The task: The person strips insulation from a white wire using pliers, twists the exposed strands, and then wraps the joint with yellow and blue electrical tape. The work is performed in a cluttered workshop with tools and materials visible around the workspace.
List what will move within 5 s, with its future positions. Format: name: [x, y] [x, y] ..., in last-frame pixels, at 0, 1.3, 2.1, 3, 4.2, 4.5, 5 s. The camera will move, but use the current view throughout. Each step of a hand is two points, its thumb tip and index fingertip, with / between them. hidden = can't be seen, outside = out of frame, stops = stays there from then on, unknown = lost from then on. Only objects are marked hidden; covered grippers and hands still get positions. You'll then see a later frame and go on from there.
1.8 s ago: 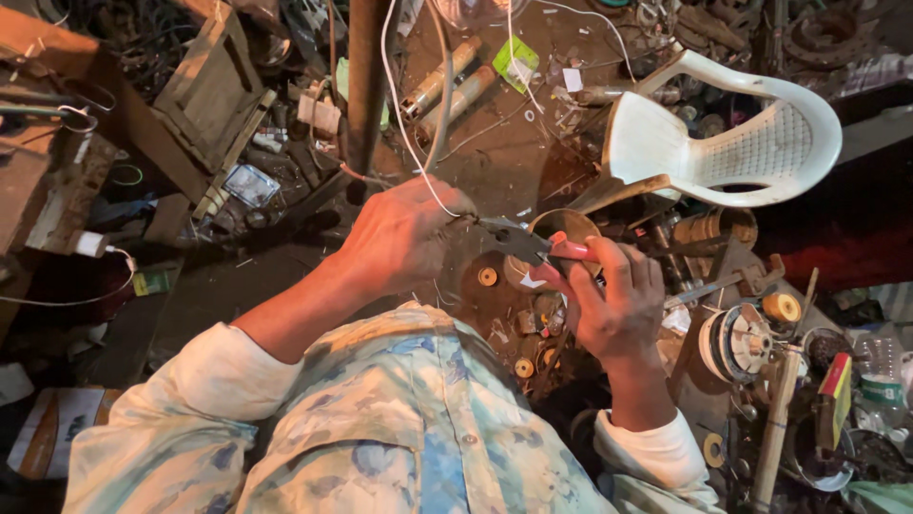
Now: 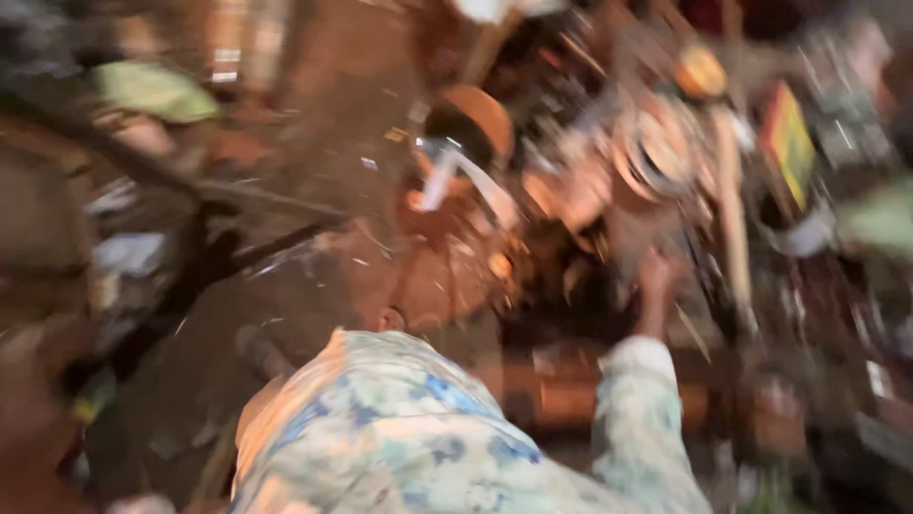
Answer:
left hand: [119, 288]/[80, 273] outside outside outside outside outside outside
right hand: [643, 230]/[661, 227] outside outside [184, 223]/[182, 186] [180, 195]/[163, 167] [112, 235]/[83, 212] [42, 296]/[11, 271]

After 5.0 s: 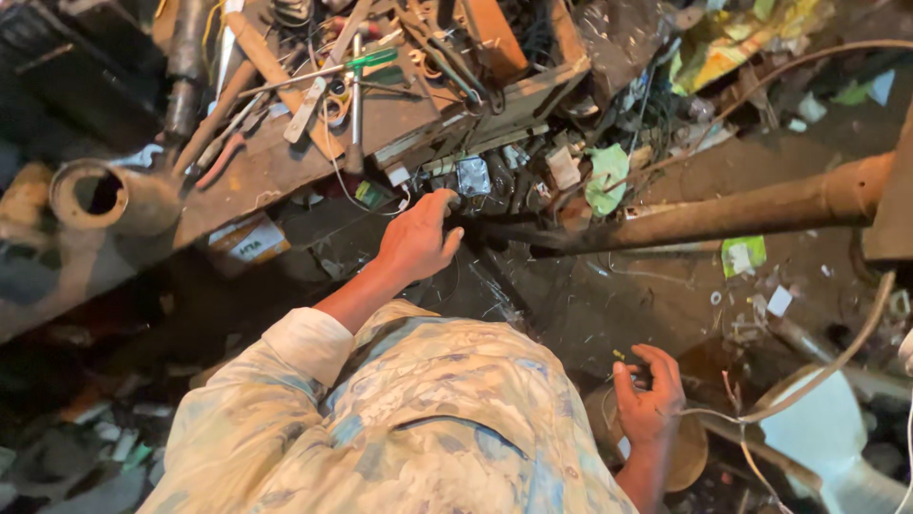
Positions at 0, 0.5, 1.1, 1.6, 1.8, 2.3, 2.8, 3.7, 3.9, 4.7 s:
yellow tape roll: hidden hidden [414, 87] [590, 346] [602, 380] [642, 442] [635, 507] outside outside outside
scrap of yellow tape: hidden hidden hidden [579, 320] [603, 344] [667, 430] [620, 487] [571, 366] [574, 377] [586, 427]
left hand: [462, 231]/[454, 194] [356, 86]/[347, 75] [413, 103]/[415, 91] [560, 358]/[574, 352] [595, 372]/[588, 365] [642, 455]/[634, 442] [642, 498]/[643, 500] [581, 389]/[573, 350] [611, 468]/[635, 427] outside
right hand: [618, 361]/[635, 343] [600, 372]/[617, 356] [571, 357]/[585, 342] [592, 355]/[591, 344] [599, 406]/[613, 398] [631, 483]/[649, 471] outside outside outside outside

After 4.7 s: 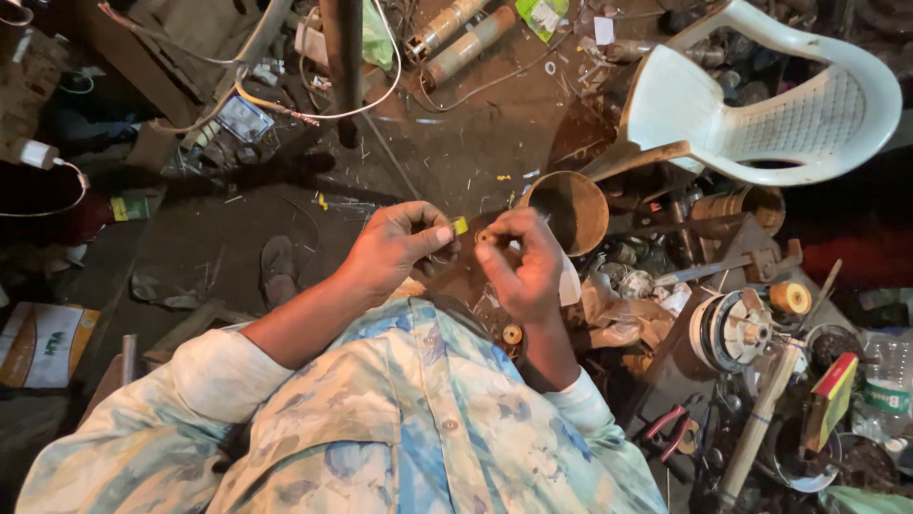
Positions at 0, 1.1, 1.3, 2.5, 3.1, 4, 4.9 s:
white wire: [395, 79] [395, 79] [395, 79] [492, 72] [506, 64] [481, 74] [477, 67]
grey sheathed cable: [265, 29] [265, 29] [265, 29] outside outside stops
yellow tape roll: [494, 243] [471, 272] [465, 248] [481, 218] [501, 217] hidden hidden
left hand: [447, 231]/[447, 238] [474, 248]/[472, 239] [473, 250]/[468, 238] [430, 172]/[429, 157] [401, 184]/[406, 155] [388, 188]/[384, 153] [394, 185]/[384, 162]
right hand: [480, 242]/[492, 228] [489, 251]/[496, 237] [475, 260]/[472, 238] [501, 220]/[498, 217] [526, 205]/[519, 192] [421, 192]/[429, 179] [422, 193]/[424, 176]

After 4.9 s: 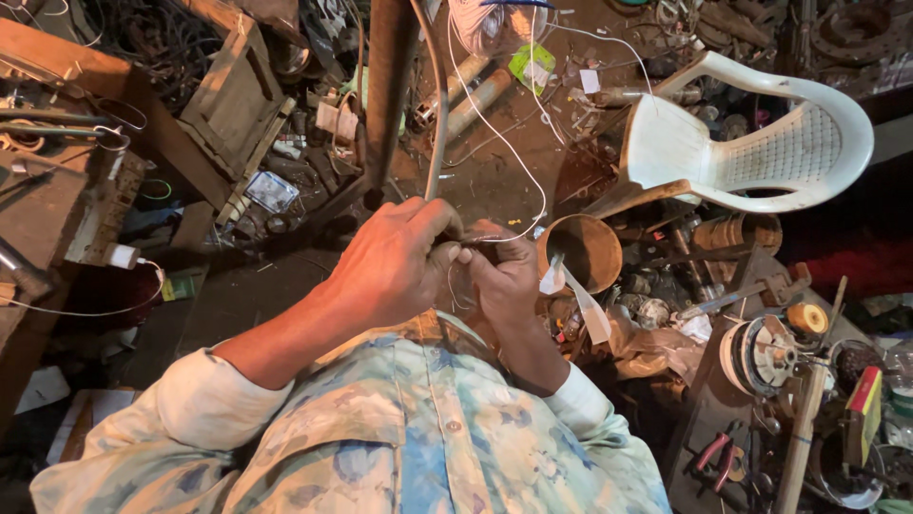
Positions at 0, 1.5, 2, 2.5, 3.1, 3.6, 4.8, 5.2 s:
white wire: [516, 160] [497, 147] [486, 121] [517, 126] [493, 110] [510, 113] [499, 105] [514, 125]
grey sheathed cable: [441, 107] [432, 108] [425, 88] [421, 71] [416, 80] [415, 65] [426, 70] [425, 72]
yellow tape roll: hidden [477, 253] [511, 179] [452, 253] [490, 177] [468, 259] [464, 167] [465, 168]
left hand: [456, 252]/[449, 235] [432, 261]/[442, 235] [452, 233]/[454, 216] [460, 211]/[458, 200] [454, 239]/[458, 213] [454, 208]/[469, 197] [457, 231]/[476, 198] [466, 222]/[467, 204]
right hand: [466, 251]/[467, 237] [469, 239]/[473, 221] [485, 206]/[481, 171] [482, 214]/[479, 213] [510, 188]/[493, 166] [519, 218]/[507, 176] [503, 167]/[503, 159] [513, 212]/[515, 193]

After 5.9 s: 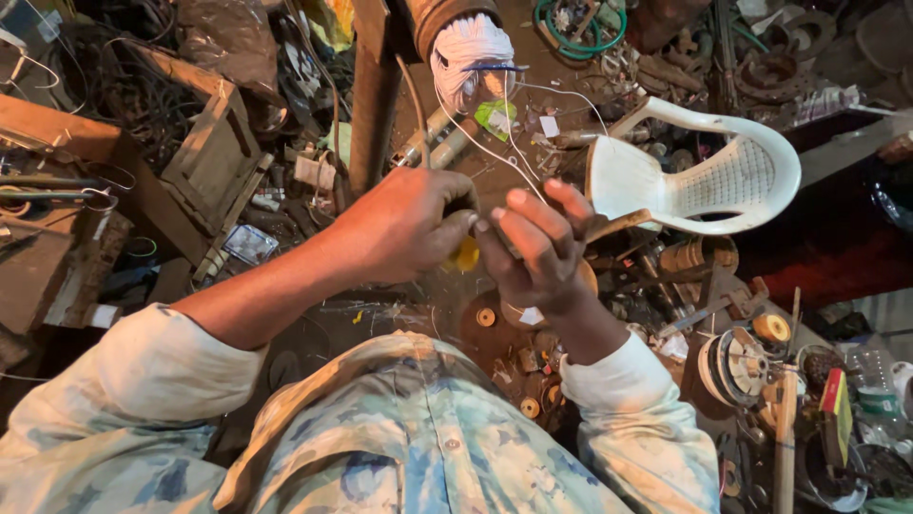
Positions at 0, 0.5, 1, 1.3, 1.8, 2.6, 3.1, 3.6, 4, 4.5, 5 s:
white wire: [499, 157] [469, 140] [482, 145] [498, 149] [483, 143] [492, 144] [508, 157] [479, 133] [496, 136] [507, 147] [457, 115]
grey sheathed cable: [419, 114] [420, 118] [411, 103] [409, 94] [418, 111] [411, 93] [425, 105] [424, 104] [418, 92] [432, 99] [430, 102]
yellow tape roll: [464, 253] [485, 182] [482, 253] [464, 241] [503, 190] [480, 233] [482, 272] [472, 155] [490, 227] [489, 261] [490, 134]
left hand: [467, 223]/[464, 211] [462, 241]/[471, 213] [460, 219]/[469, 216] [471, 203]/[462, 207] [466, 231]/[475, 210] [480, 200]/[476, 206] [495, 197]/[485, 192] [501, 207]/[499, 190] [493, 200]/[497, 210] [505, 190]/[492, 183] [487, 207]/[506, 178]
right hand: [481, 220]/[490, 225] [519, 193]/[511, 174] [516, 228]/[506, 195] [483, 211]/[493, 204] [526, 196]/[524, 164] [488, 205]/[509, 179] [485, 251]/[505, 237] [504, 161]/[515, 148] [517, 196]/[519, 174] [482, 233]/[507, 225] [504, 164]/[509, 142]

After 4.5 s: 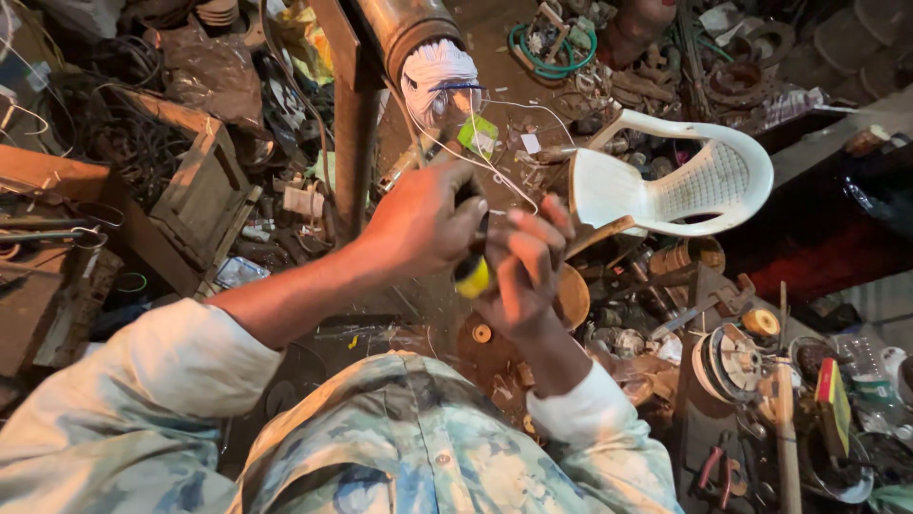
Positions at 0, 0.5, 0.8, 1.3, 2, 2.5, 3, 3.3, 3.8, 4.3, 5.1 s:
white wire: [482, 166] [434, 138] [462, 149] [482, 151] [453, 147] [473, 155] [468, 152] [426, 133] [450, 144] [455, 142] [464, 143]
grey sheathed cable: [409, 126] [407, 128] [399, 116] [404, 110] [407, 121] [394, 109] [402, 122] [399, 120] [385, 100] [395, 118] [388, 101]
yellow tape roll: [474, 274] [466, 154] [488, 254] [485, 251] [453, 161] [460, 243] [495, 267] [470, 144] [466, 226] [498, 197] [464, 232]
left hand: [484, 205]/[472, 200] [468, 223]/[484, 194] [470, 212]/[487, 211] [483, 197]/[473, 191] [485, 214]/[485, 196] [463, 207]/[472, 208] [465, 210]/[467, 199] [461, 206]/[472, 182] [462, 198]/[476, 192] [462, 215]/[468, 199] [469, 193]/[472, 192]
right hand: [464, 248]/[487, 238] [483, 181]/[486, 161] [519, 218]/[517, 181] [484, 231]/[500, 220] [495, 173]/[499, 161] [492, 210]/[486, 195] [475, 243]/[500, 228] [480, 176]/[486, 156] [479, 198]/[480, 178] [506, 199]/[512, 169] [479, 195]/[485, 177]

